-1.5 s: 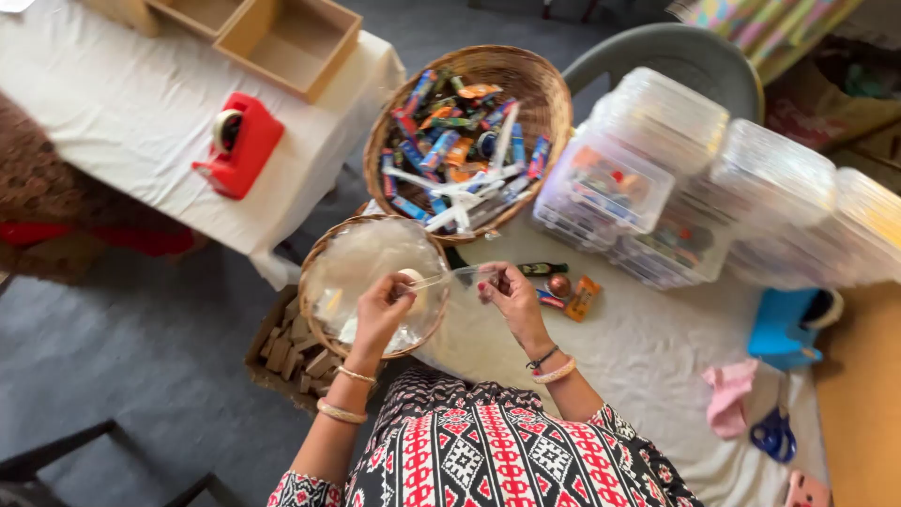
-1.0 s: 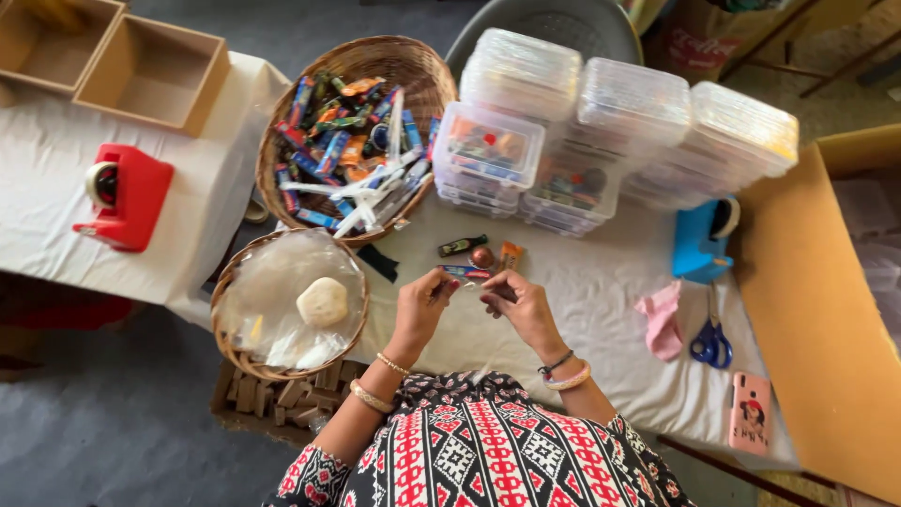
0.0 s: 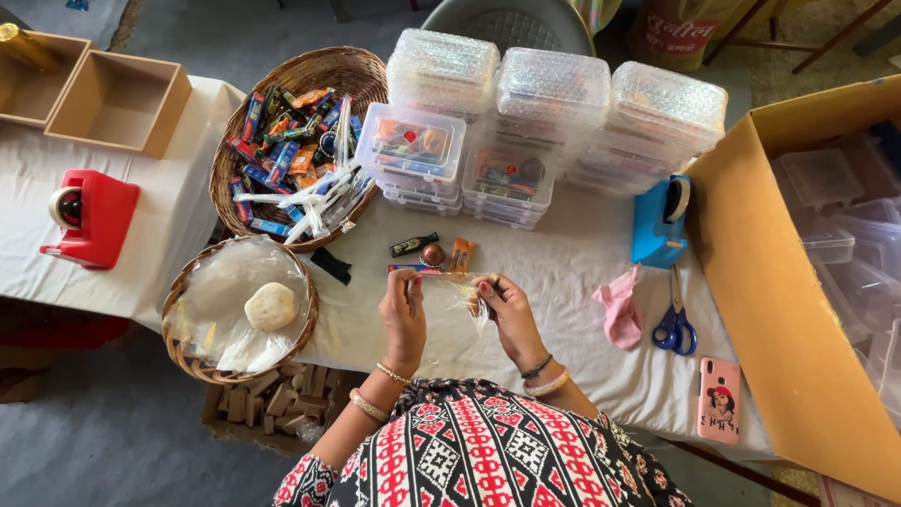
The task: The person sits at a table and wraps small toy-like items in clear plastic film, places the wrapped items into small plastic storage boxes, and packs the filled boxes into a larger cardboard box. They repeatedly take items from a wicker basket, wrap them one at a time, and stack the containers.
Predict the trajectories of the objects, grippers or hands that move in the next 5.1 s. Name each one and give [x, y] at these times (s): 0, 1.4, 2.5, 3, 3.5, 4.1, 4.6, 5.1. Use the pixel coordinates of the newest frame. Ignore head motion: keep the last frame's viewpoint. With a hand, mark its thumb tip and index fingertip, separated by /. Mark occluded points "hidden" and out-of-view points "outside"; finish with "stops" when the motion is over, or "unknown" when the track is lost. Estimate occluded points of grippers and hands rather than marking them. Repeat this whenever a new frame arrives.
clear plastic pouch: [452, 297] [442, 260] [422, 280] [408, 301] [392, 305] [411, 295] [403, 288] [411, 296]
small blue and red toothpaste box: [408, 268] [408, 268] [408, 268] [408, 268] [399, 254] [455, 278] [452, 272] [442, 278]
left hand: [418, 278]/[415, 278] [415, 248]/[412, 242] [394, 269]/[395, 272] [369, 295]/[371, 298] [359, 298]/[363, 301] [381, 277]/[382, 281] [382, 279]/[370, 262] [401, 307]/[391, 275]
right hand: [484, 285]/[477, 285] [482, 270]/[478, 270] [453, 289]/[451, 276] [455, 301]/[455, 296] [425, 274]/[424, 256] [477, 301]/[479, 286] [475, 292]/[475, 278] [468, 293]/[466, 283]

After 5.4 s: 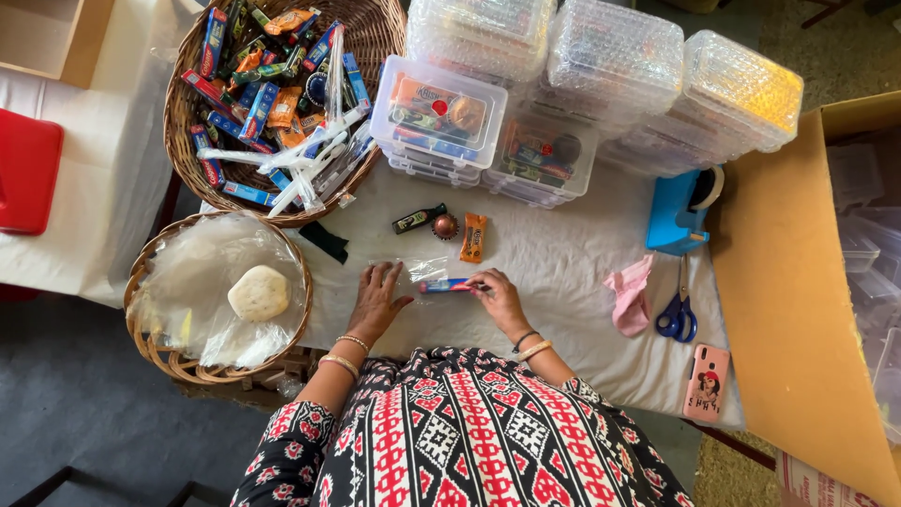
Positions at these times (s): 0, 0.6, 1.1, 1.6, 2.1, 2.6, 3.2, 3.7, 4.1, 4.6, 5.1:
small blue and red toothpaste box: [448, 286] [430, 284] [421, 293] [432, 301] [489, 277] [486, 274] [476, 281] [485, 274] [491, 280] [497, 291] [499, 281]
left hand: [411, 299]/[400, 263] [403, 274]/[401, 248] [390, 267]/[394, 256] [383, 261]/[383, 253] [389, 263]/[391, 254] [390, 265]/[391, 255] [390, 265]/[390, 255] [395, 266]/[393, 256] [441, 292]/[440, 270] [439, 282]/[439, 278] [438, 286]/[442, 281]
right hand: [471, 291]/[469, 281] [457, 274]/[460, 260] [440, 293]/[433, 283] [454, 307]/[450, 290] [509, 292]/[509, 273] [506, 289]/[507, 269] [497, 293]/[495, 273] [502, 287]/[504, 269] [509, 296]/[511, 278] [516, 307]/[519, 289] [518, 294]/[521, 276]

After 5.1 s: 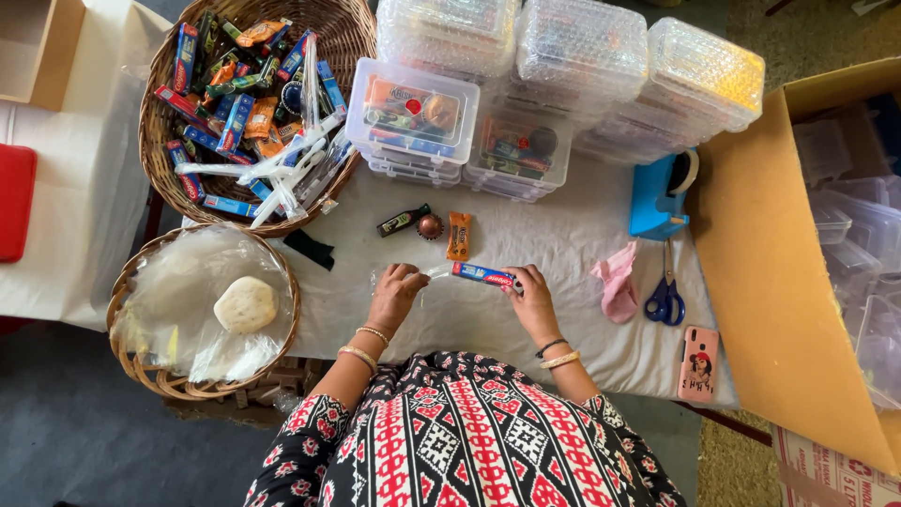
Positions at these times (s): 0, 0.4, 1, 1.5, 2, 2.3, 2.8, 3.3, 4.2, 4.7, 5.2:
clear plastic pouch: [417, 282] [417, 278] [419, 277] [419, 284] [426, 278] [425, 274] [444, 282] [437, 281] [440, 279] [438, 292] [438, 292]
small blue and red toothpaste box: [483, 275] [479, 280] [482, 271] [478, 281] [466, 288] [480, 298] [470, 304] stops
left hand: [423, 284]/[426, 279] [422, 281]/[426, 275] [426, 280]/[429, 275] [420, 277]/[419, 272] [435, 282]/[438, 275] [431, 279]/[429, 272] [443, 287]/[442, 280] [443, 297]/[451, 288] [449, 291]/[445, 279] [403, 266]/[403, 270] [413, 265]/[411, 264]
right hand: [503, 287]/[504, 269] [499, 290]/[499, 272] [497, 283]/[498, 266] [499, 291]/[500, 277] [480, 296]/[480, 279] [499, 295]/[497, 282] [471, 278]/[467, 281] [470, 279]/[461, 275] [465, 288]/[462, 274] [479, 280]/[475, 278] [463, 290]/[462, 282]

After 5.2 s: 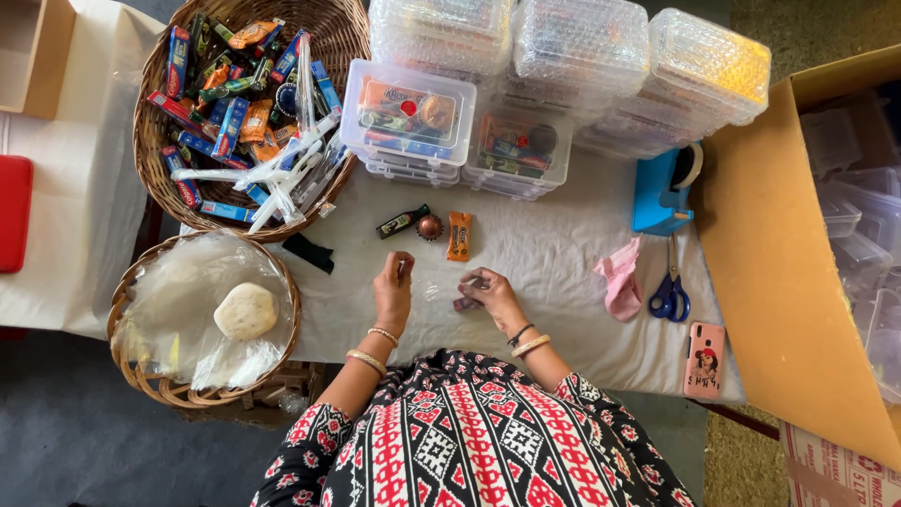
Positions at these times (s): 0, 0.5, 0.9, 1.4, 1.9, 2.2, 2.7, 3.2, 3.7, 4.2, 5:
clear plastic pouch: [438, 289] [431, 285] [424, 280] [427, 280] [436, 278] [433, 278] [424, 291] [424, 293] [419, 290] [421, 276] [413, 264]
small blue and red toothpaste box: [470, 301] [470, 301] [500, 293] [492, 280] [468, 283] [446, 280] [423, 305] [421, 293] [420, 304] [420, 297] [410, 278]
left hand: [412, 262]/[410, 261] [390, 253]/[386, 250] [416, 272]/[415, 253] [437, 279]/[437, 274] [443, 280]/[446, 273] [400, 268]/[400, 253] [397, 276]/[400, 271] [404, 262]/[401, 259] [402, 265]/[401, 256] [405, 251]/[398, 244] [400, 231]/[396, 215]
right hand: [463, 287]/[462, 278] [488, 279]/[487, 272] [511, 307]/[507, 287] [505, 294]/[504, 274] [483, 295]/[475, 274] [469, 290]/[476, 270] [456, 298]/[460, 277] [430, 320]/[447, 266] [434, 310]/[423, 266] [448, 299]/[448, 257] [496, 287]/[502, 261]

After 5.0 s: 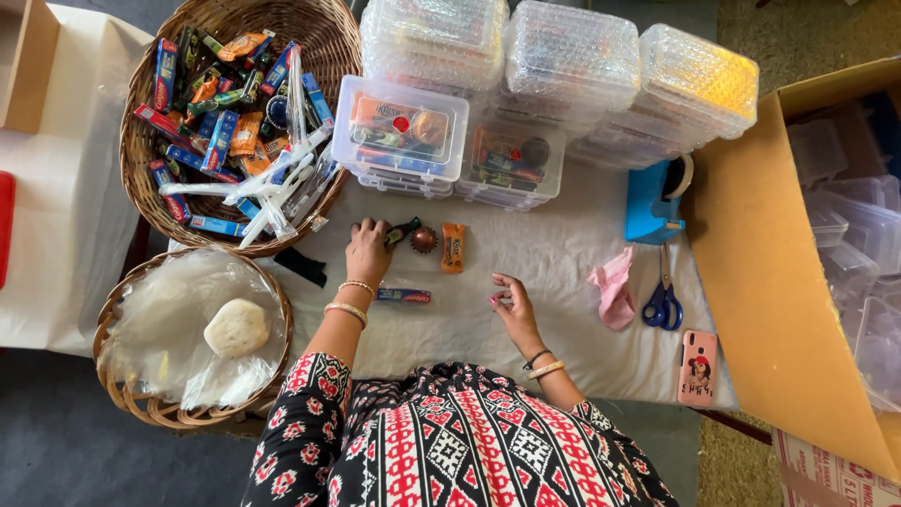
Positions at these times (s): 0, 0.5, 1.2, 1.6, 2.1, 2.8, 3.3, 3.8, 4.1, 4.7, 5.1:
small dark green bottle: [400, 232] [439, 261] [440, 278] [403, 278] [393, 279] stops
small orange packet: [453, 248] [453, 248] [453, 248] [453, 248] [453, 248] [448, 239] [472, 262] [446, 277] [414, 267] [385, 267] [378, 267]
left hand: [393, 246]/[389, 230] [419, 271]/[418, 259] [390, 303]/[375, 273] [391, 304]/[372, 270] [391, 305]/[369, 267] [395, 308]/[369, 267] [382, 304]/[361, 266] [378, 302]/[363, 265] stops
right hand: [490, 301]/[495, 275] [466, 284]/[469, 256] [461, 280]/[463, 273] [426, 282]/[424, 274] [415, 288]/[403, 272] [450, 246]/[444, 237] [465, 262]/[479, 241] [459, 272]/[460, 266] [433, 269]/[435, 259] [441, 248]/[432, 251] [447, 237]/[446, 229]

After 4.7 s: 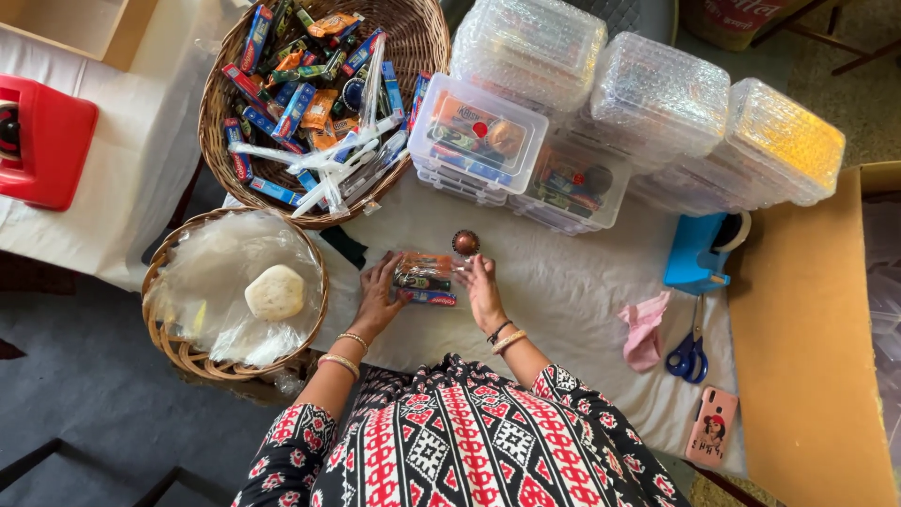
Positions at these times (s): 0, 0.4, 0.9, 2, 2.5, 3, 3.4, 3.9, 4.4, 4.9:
clear plastic pouch: [428, 276] [426, 277] [429, 276] [428, 276] [430, 275] [444, 276] [456, 277] [495, 289] [536, 319] [536, 319]
small blue and red toothpaste box: [431, 297] [431, 297] [431, 297] [431, 297] [431, 297] [444, 297] [453, 297] stops
small dark green bottle: [422, 282] [422, 282] [422, 282] [422, 282] [422, 282] [437, 283] [447, 281] stops
small round copper jar: [466, 242] [466, 242] [497, 261] [451, 266] [436, 261] [451, 265] [463, 262] stops
left hand: [404, 296]/[401, 255] [408, 301]/[402, 255] [408, 300]/[401, 254] [409, 300]/[405, 259] [410, 300]/[404, 258] [423, 296]/[424, 256] [431, 292]/[430, 254] [443, 293]/[449, 261] [544, 343]/[551, 340] [559, 358]/[564, 356]
right hand: [484, 255]/[473, 257] [491, 246]/[492, 237] [493, 275]/[501, 245] [451, 276]/[460, 259] [472, 259]/[461, 257] [475, 271]/[490, 260] [507, 303]/[517, 296] [541, 365]/[550, 364] [847, 421]/[879, 420] outside

